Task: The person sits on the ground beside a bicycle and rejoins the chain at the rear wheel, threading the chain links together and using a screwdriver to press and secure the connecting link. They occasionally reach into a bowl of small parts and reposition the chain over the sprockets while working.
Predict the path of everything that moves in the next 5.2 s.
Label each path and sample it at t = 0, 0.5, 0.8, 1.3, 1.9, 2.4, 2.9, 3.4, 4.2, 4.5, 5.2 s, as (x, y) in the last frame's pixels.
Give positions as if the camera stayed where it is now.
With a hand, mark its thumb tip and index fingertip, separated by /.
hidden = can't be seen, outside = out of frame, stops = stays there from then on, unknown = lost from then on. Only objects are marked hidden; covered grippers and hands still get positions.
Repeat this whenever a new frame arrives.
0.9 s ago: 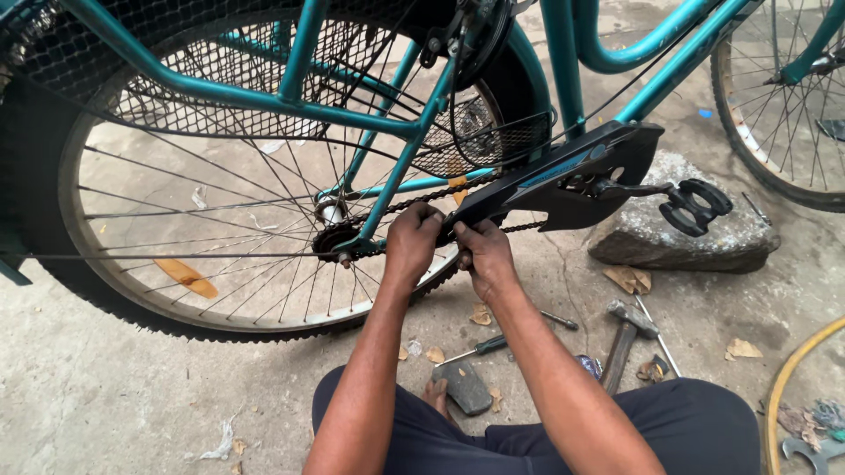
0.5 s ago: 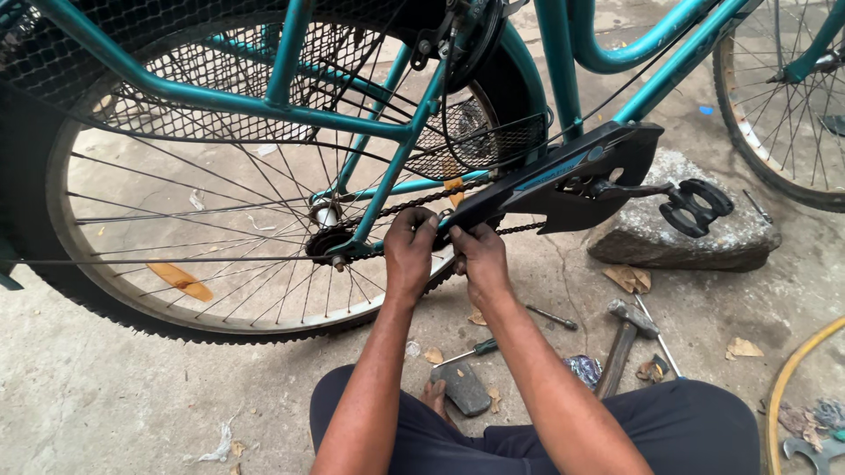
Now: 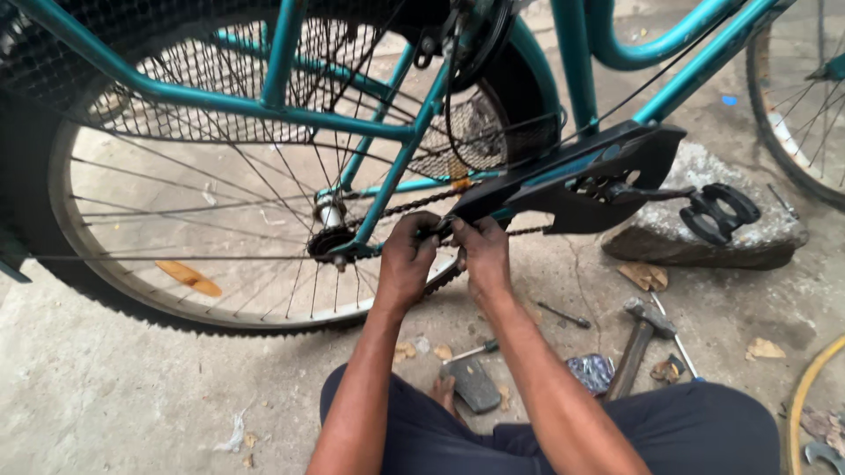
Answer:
black bicycle chain guard: (576, 181) (574, 182) (572, 182) (567, 184) (566, 188) (559, 181) stops
left hand: (435, 237)/(434, 222) (433, 231)/(429, 226) (435, 238)/(427, 227) (436, 264)/(427, 226) (425, 262)/(429, 220) (437, 246)/(429, 224) (435, 234)/(427, 228) (433, 224)/(427, 217) (427, 222)/(423, 223) (429, 230)/(421, 218) (433, 230)/(419, 218)
right hand: (456, 220)/(457, 220) (458, 225)/(459, 223) (456, 223)/(459, 222) (463, 226)/(466, 230) (468, 231)/(467, 235) (465, 211)/(460, 215) (458, 208)/(453, 211) (453, 215)/(449, 222) (447, 236)/(448, 230) (450, 219)/(456, 213) (443, 233)/(443, 224)

